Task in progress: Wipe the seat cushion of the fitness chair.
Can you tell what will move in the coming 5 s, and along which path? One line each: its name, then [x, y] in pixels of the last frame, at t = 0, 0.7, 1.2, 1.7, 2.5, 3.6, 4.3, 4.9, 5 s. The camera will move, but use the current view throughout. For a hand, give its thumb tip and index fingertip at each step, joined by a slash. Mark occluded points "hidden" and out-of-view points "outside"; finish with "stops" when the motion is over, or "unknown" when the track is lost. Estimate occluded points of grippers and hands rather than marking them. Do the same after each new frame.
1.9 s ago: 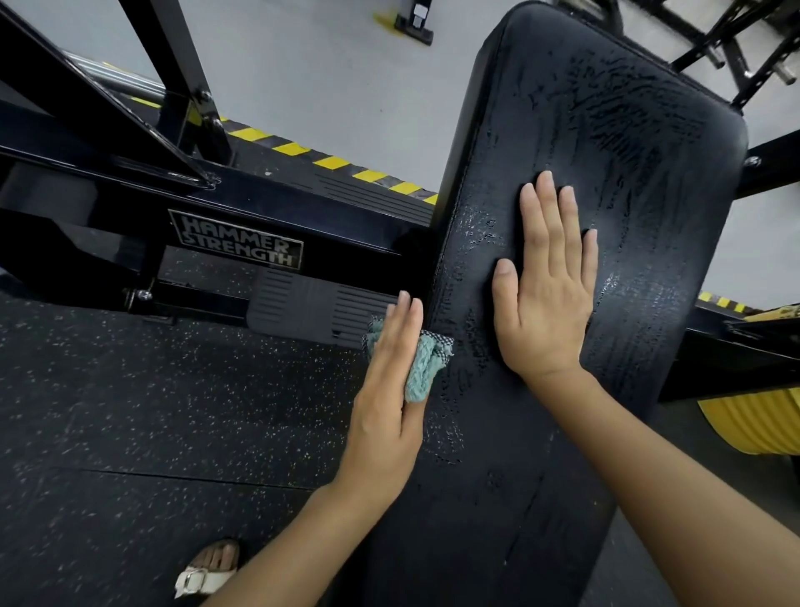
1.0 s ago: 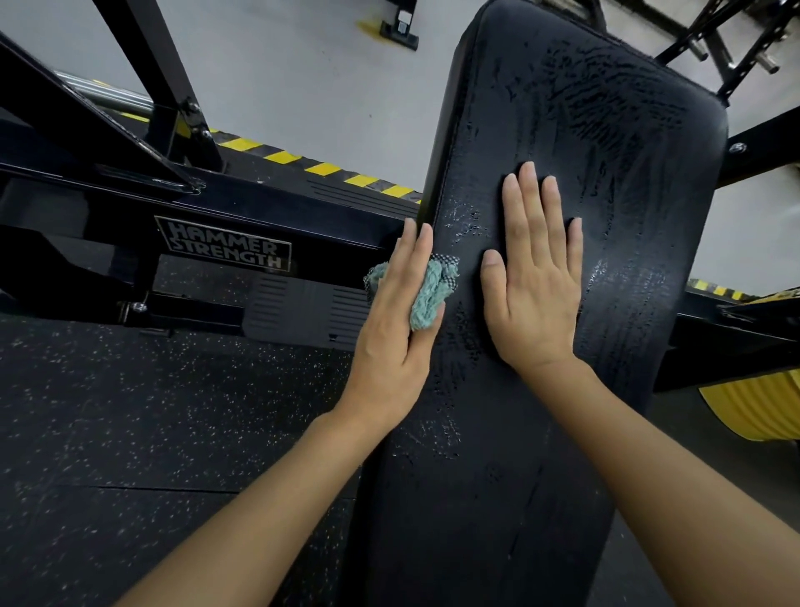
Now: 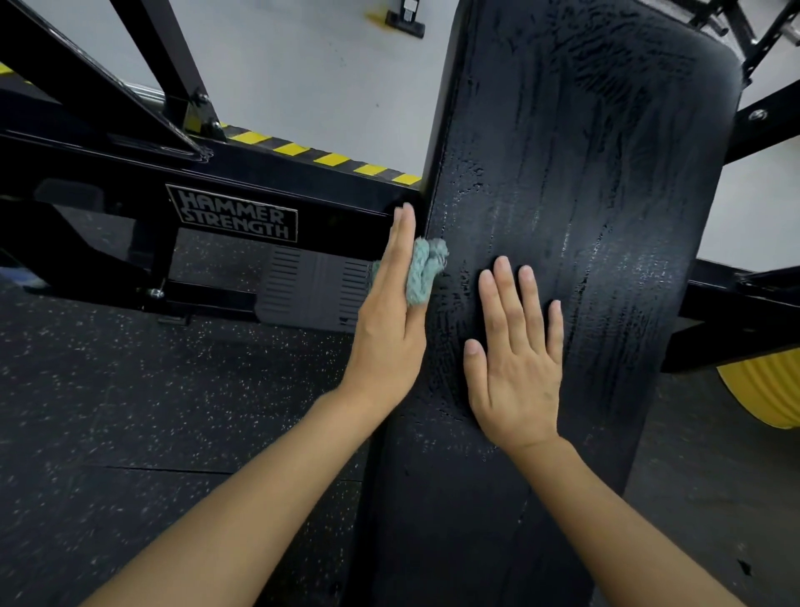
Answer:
teal cleaning cloth with gray mesh: [419, 269] [393, 369] [412, 293] [399, 355] [396, 365] [397, 353] [373, 453] [385, 391] [378, 419]
left hand: [421, 284]/[401, 206] [407, 379]/[385, 315] [418, 307]/[392, 243] [413, 363]/[389, 302] [404, 375]/[381, 314] [404, 368]/[381, 308] [392, 457]/[366, 398] [397, 403]/[376, 342] [393, 432]/[371, 371]
right hand: [474, 330]/[493, 268] [474, 331]/[490, 269] [474, 330]/[491, 269] [476, 330]/[493, 269] [452, 423]/[470, 366] [450, 434]/[470, 376] stops

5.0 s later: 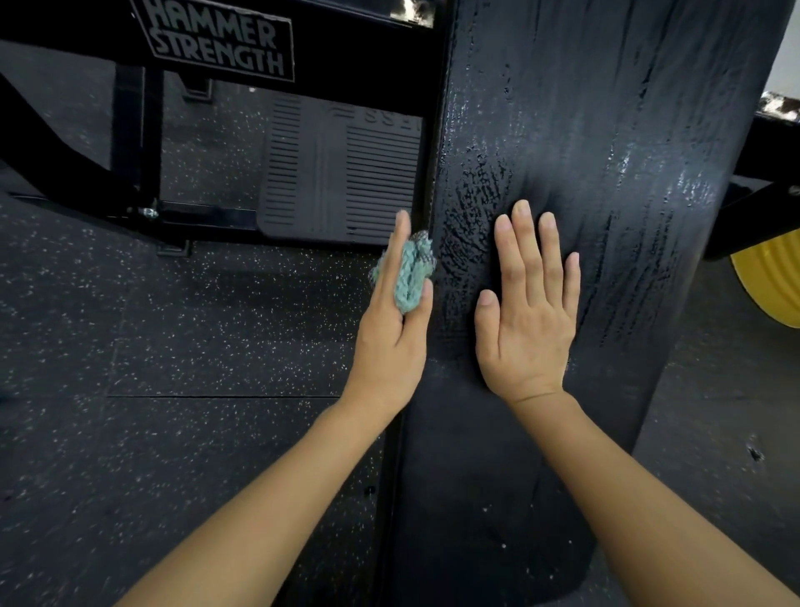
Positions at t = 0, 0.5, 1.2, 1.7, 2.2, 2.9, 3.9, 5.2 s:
teal cleaning cloth with gray mesh: [409, 270] [406, 315] [402, 313] [393, 383] [395, 326] [387, 425] [394, 425] [384, 457]
left hand: [426, 282]/[396, 217] [423, 319]/[393, 255] [418, 323]/[389, 266] [411, 388]/[383, 336] [410, 336]/[379, 284] [402, 431]/[380, 381] [406, 433]/[378, 378] [396, 464]/[376, 419]
right hand: [490, 279]/[510, 213] [491, 279]/[511, 213] [491, 283]/[510, 217] [469, 377]/[487, 320] [469, 383]/[487, 325] [469, 385]/[486, 325] [470, 385]/[488, 325] [466, 398]/[482, 343]

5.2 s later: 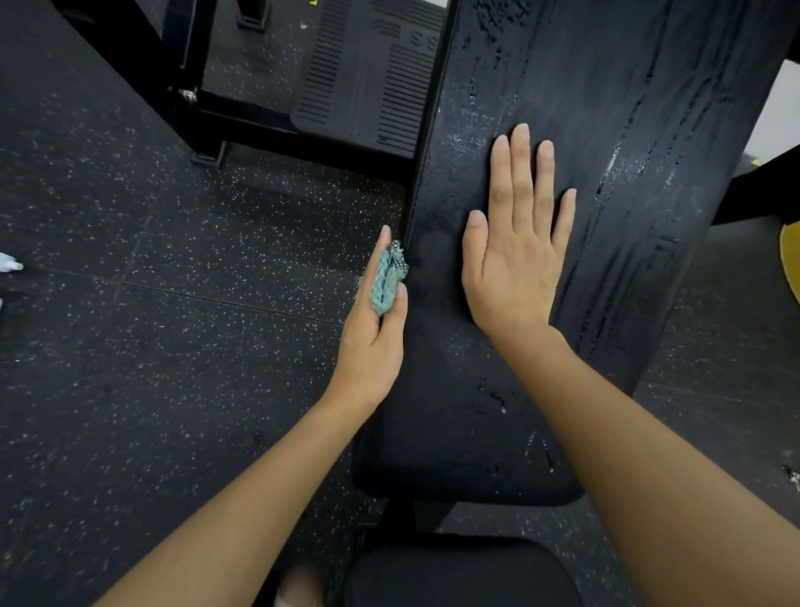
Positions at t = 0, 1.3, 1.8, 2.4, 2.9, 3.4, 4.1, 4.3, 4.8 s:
teal cleaning cloth with gray mesh: [388, 277] [382, 323] [370, 360] [369, 364] [367, 373] [376, 330] [355, 414] [355, 424] [365, 370]
left hand: [399, 287]/[384, 231] [396, 331]/[379, 273] [382, 364]/[366, 312] [385, 370]/[371, 318] [379, 375]/[368, 326] [389, 339]/[370, 286] [372, 423]/[357, 371] [368, 433]/[353, 381] [372, 379]/[360, 334]
right hand: [484, 209]/[510, 140] [446, 330]/[463, 271] [447, 329]/[463, 271] [446, 329]/[462, 271] [446, 329]/[462, 271] [448, 330]/[462, 272] [427, 419]/[444, 369] [426, 444]/[441, 399] [427, 446]/[442, 399]

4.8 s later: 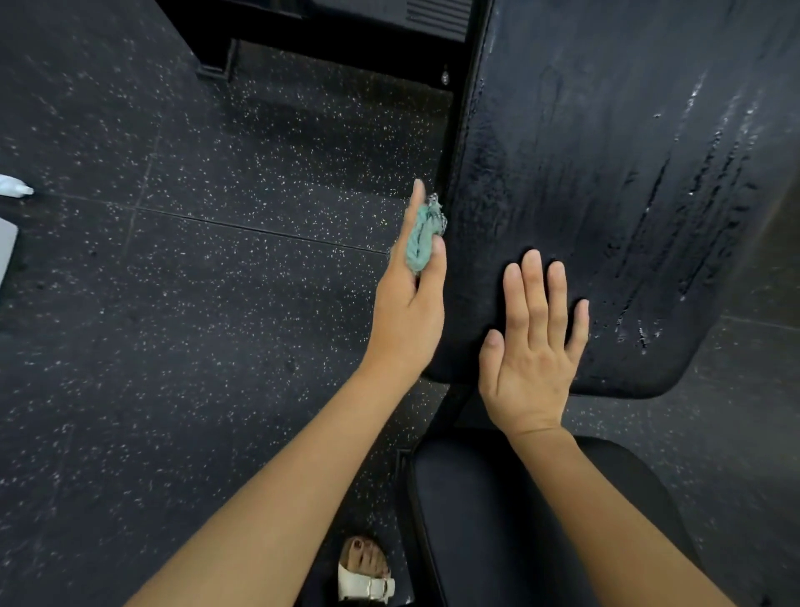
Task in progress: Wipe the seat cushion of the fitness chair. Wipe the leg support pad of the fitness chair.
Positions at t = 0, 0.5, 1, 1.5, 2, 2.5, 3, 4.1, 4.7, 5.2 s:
teal cleaning cloth with gray mesh: [424, 234] [404, 352] [410, 302] [411, 364] [405, 416] outside outside [499, 543] [475, 468] [494, 504]
left hand: [434, 241]/[416, 191] [417, 355]/[392, 308] [426, 307]/[403, 256] [421, 374]/[391, 323] [416, 416]/[411, 374] [539, 556]/[567, 594] outside [446, 563]/[434, 462] [429, 522]/[418, 450] [433, 527]/[429, 454]
right hand: [499, 323]/[522, 261] [500, 324]/[524, 262] [499, 324]/[523, 261] [500, 328]/[525, 262] [490, 346]/[499, 281] [544, 596]/[485, 498] outside [492, 571]/[452, 471] [451, 471]/[427, 420] [468, 512]/[446, 453]

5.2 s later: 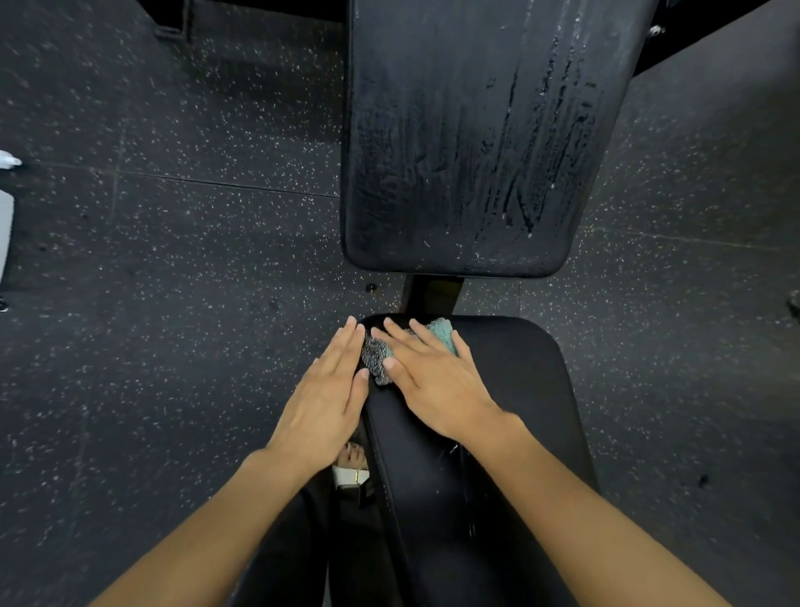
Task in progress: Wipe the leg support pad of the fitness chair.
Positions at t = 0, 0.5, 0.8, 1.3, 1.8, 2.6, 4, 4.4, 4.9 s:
teal cleaning cloth with gray mesh: [409, 350] [436, 339] [501, 331] [425, 326] [514, 336] [511, 344] [469, 357] [453, 328] [425, 373]
left hand: [363, 369]/[360, 321] [371, 369]/[369, 319] [370, 368]/[372, 317] stops
right hand: [387, 354]/[374, 321] [420, 338]/[409, 307] [480, 318]/[479, 296] [402, 330]/[395, 299] [491, 327]/[488, 304] [492, 343]/[484, 315] [449, 359]/[437, 328] [431, 331]/[425, 300] [405, 378]/[392, 338]

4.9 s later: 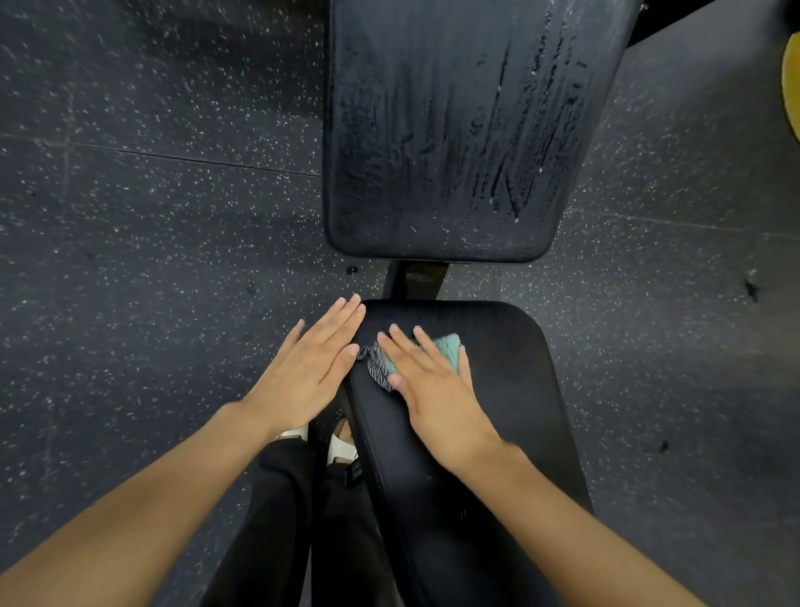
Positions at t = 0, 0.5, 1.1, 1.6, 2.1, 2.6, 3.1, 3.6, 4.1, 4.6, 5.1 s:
teal cleaning cloth with gray mesh: [414, 360] [405, 378] [393, 355] [411, 426] [398, 364] [422, 468] [427, 367] [487, 464] [461, 347] [516, 466] [493, 347]
left hand: [354, 349]/[363, 303] [350, 349]/[363, 305] [347, 344]/[361, 305] [352, 356]/[364, 306] [349, 357]/[363, 309] [367, 378]/[375, 322] [378, 386]/[377, 326] [393, 397]/[388, 333] [397, 399]/[387, 333] [415, 400]/[407, 342] [417, 410]/[418, 344]
right hand: [394, 366]/[380, 326] [386, 391]/[368, 348] [368, 359]/[359, 317] [391, 460]/[375, 425] [374, 372]/[365, 331] [405, 506]/[383, 456] [409, 375]/[397, 336] [474, 496]/[440, 441] [444, 352]/[434, 317] [516, 497]/[472, 415] [478, 349]/[469, 317]

